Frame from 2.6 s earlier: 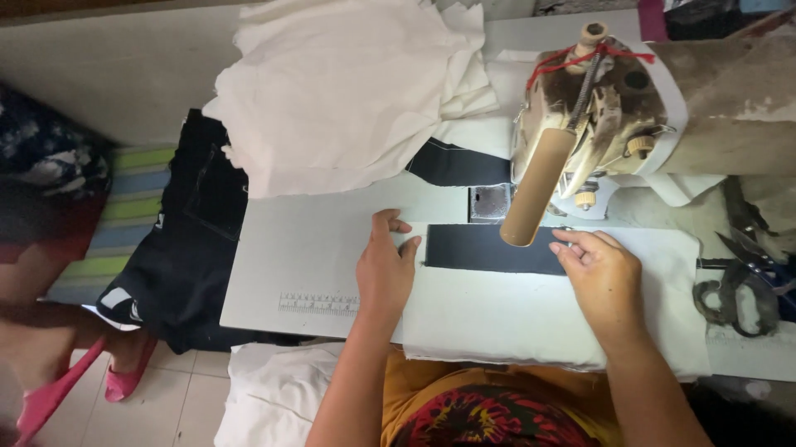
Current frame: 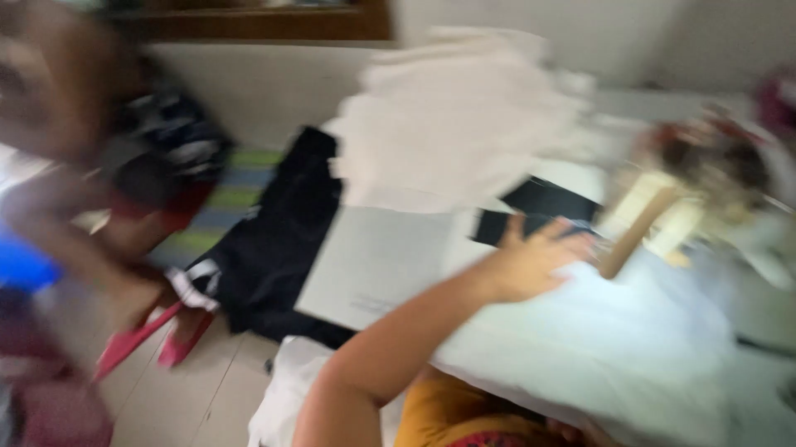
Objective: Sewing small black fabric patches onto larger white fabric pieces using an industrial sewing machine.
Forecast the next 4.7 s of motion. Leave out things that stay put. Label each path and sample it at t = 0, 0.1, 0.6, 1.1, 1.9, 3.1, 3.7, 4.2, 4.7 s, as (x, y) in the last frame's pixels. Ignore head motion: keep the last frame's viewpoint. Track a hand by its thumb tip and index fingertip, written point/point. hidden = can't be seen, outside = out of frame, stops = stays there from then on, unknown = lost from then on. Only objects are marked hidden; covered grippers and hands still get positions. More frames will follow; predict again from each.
black rectangular fabric patch: (529, 232) (533, 239) (548, 238) (552, 237) (556, 239) (584, 322) (587, 312) (593, 275) (591, 237)
white fabric piece: (585, 329) (579, 350) (592, 348) (591, 354) (599, 353) (741, 371) (748, 366) (726, 340) (735, 314)
left hand: (570, 281)/(590, 257) (574, 285)/(593, 263) (588, 278)/(608, 254) (597, 275)/(612, 252) (602, 276)/(615, 250) (592, 318)/(577, 299) (583, 361)/(603, 333) (568, 332)/(594, 333) (572, 291)/(587, 296)

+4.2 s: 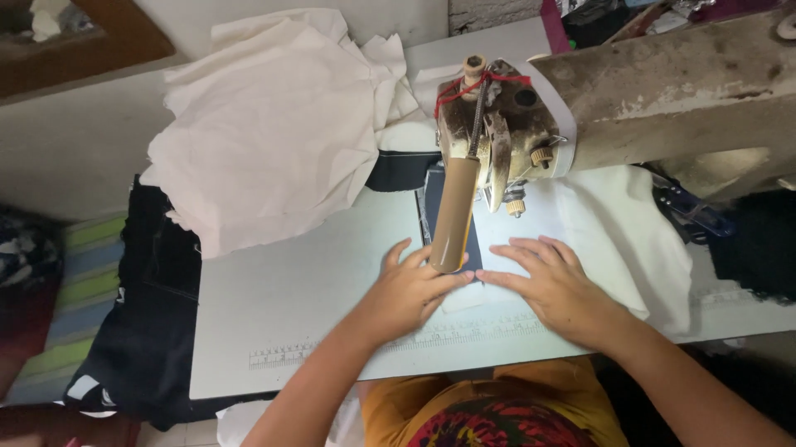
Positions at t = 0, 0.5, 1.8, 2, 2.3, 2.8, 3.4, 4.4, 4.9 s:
black rectangular fabric patch: (453, 228) (440, 192) (424, 156) (412, 218) (411, 235) (412, 232) (411, 212) (303, 352) (278, 330)
white fabric piece: (566, 242) (566, 217) (563, 216) (409, 168) (404, 180) (397, 176) (400, 156) (368, 279) (374, 354)
white fabric piece with black patch: (408, 147) (408, 147) (408, 147) (362, 200) (358, 229) (324, 242) (315, 237) (234, 308) (367, 269)
blue-handled thread snips: (688, 209) (688, 209) (688, 209) (688, 209) (675, 207) (635, 196) (584, 256) (448, 313) (337, 227)
left hand: (449, 292)/(470, 282) (440, 251)/(456, 249) (449, 179)/(450, 159) (427, 212)/(401, 197) (417, 270)/(431, 268) (434, 259)/(459, 248) (439, 224)/(431, 186) (351, 312)/(347, 314) (344, 322)/(343, 303)
right hand: (520, 283)/(485, 282) (519, 242)/(485, 241) unknown

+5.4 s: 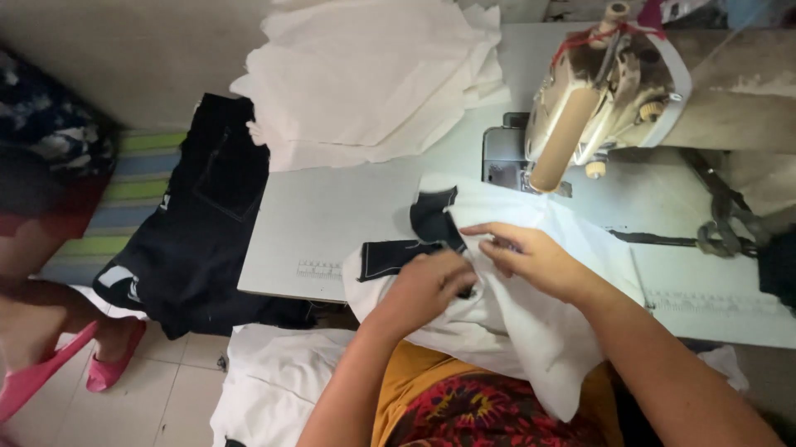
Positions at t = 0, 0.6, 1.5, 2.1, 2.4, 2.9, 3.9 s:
black rectangular fabric patch: (408, 261) (442, 270) (456, 276) (473, 286) (477, 287) (486, 318) outside
white fabric piece: (454, 320) (511, 327) (510, 328) (514, 335) (504, 332) (512, 337) (311, 420)
white fabric piece with black patch: (529, 261) (590, 261) (611, 255) (616, 260) (618, 263) (553, 286) (294, 418)
blue-handled thread snips: (504, 246) (568, 256) (535, 270) (534, 278) (527, 296) (549, 346) (415, 431)
left hand: (473, 287)/(468, 278) (510, 327)/(524, 255) (486, 286)/(491, 242) (501, 307)/(514, 247) (481, 281)/(504, 236) (449, 291)/(444, 292) outside
right hand: (484, 235)/(474, 218) (553, 268)/(558, 254) (548, 277)/(552, 286) (550, 286)/(553, 293) (529, 299)/(536, 282) (539, 343)/(533, 317) (414, 439)/(375, 422)

